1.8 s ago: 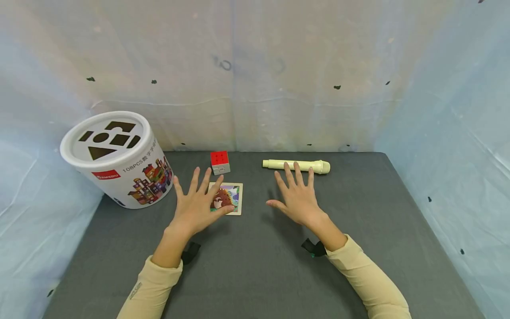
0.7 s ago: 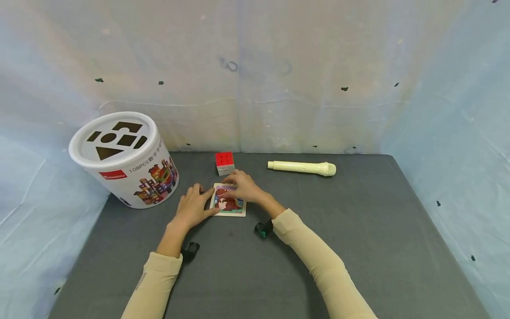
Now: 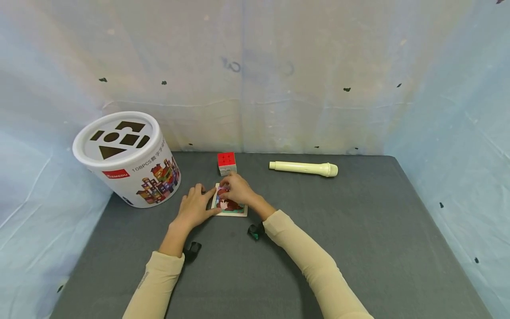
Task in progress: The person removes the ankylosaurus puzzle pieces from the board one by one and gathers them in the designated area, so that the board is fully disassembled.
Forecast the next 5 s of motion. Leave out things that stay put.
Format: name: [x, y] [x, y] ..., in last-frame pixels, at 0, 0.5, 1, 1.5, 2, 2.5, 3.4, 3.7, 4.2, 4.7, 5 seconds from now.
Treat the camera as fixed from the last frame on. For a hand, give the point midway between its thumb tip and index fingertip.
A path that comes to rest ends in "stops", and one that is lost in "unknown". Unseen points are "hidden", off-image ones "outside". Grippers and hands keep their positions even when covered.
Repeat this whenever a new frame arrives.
purple and brown corner puzzle piece: [222, 190] [222, 190] [222, 189] [222, 187] [243, 183] [254, 186] [254, 187] [254, 187] [254, 187] [254, 188] hidden
right hand: [215, 192] [216, 191] [215, 190] [216, 185] [238, 179] [248, 183] [248, 188] [248, 188] [248, 188] [248, 188] [236, 187]

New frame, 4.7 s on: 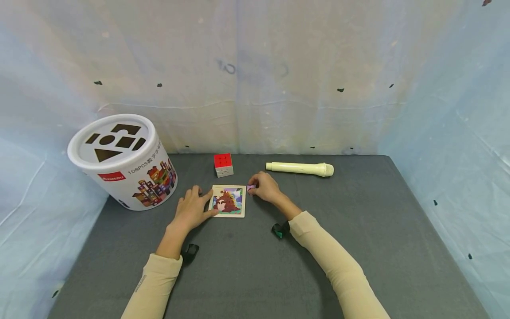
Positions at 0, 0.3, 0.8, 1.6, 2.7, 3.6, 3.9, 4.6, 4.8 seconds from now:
purple and brown edge puzzle piece: [229, 192] [229, 192] [229, 192] [228, 190] [229, 190] [230, 186] [242, 183] [262, 186] [263, 187]
right hand: [245, 189] [233, 188] [219, 195] [218, 195] [223, 189] [225, 184] [238, 180] [258, 184] [258, 185]

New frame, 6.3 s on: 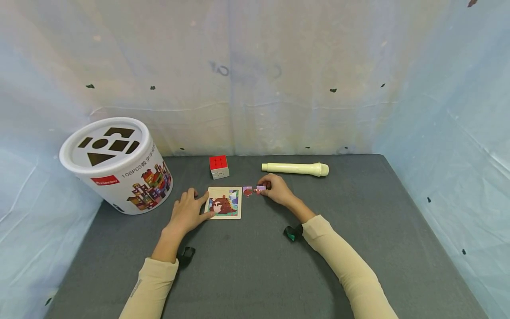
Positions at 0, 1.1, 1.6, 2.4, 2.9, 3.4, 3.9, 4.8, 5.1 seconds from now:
right hand: [255, 190] [256, 191] [256, 191] [233, 195] [227, 198] [227, 199] [227, 199] [227, 192] [228, 190]

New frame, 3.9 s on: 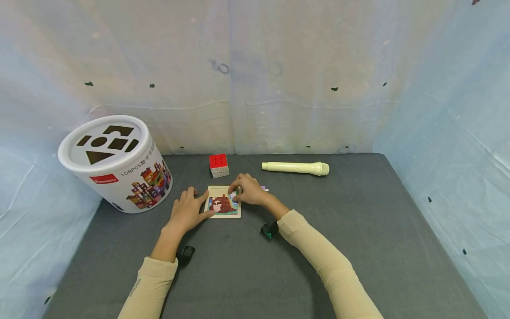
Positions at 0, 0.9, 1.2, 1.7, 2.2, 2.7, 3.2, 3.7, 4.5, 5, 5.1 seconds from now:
purple and white corner puzzle piece: [233, 193] [234, 191] [233, 191] [248, 188] [273, 189] stops
right hand: [226, 198] [227, 192] [228, 189] [244, 185] [269, 184] [269, 187] stops

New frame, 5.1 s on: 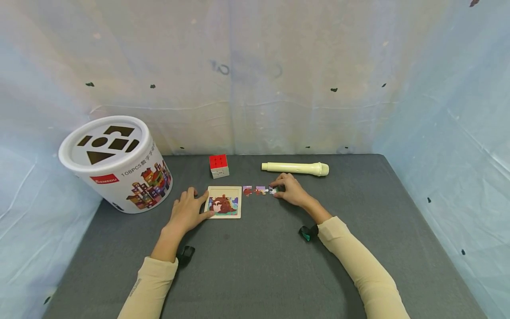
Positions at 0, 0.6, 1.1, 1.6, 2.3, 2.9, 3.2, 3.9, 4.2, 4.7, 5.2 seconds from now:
right hand: [268, 191] [253, 186] [220, 197] [209, 202] [209, 202] [209, 202] [209, 202] [209, 200] [210, 198] [213, 196] [215, 193]

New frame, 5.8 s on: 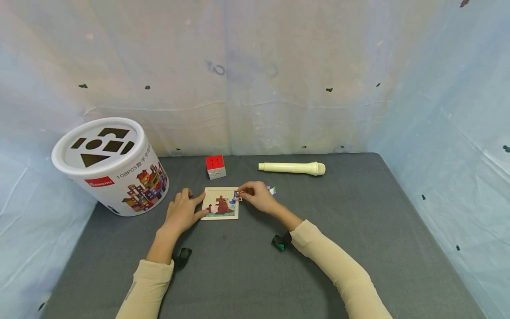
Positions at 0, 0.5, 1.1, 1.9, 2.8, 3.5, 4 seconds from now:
blue and brown edge puzzle piece: [237, 196] [245, 201] [245, 203] [245, 203] [244, 203] [244, 203] hidden
right hand: [234, 194] [242, 200] [240, 203] [241, 204] [241, 204] [240, 203] [229, 201]

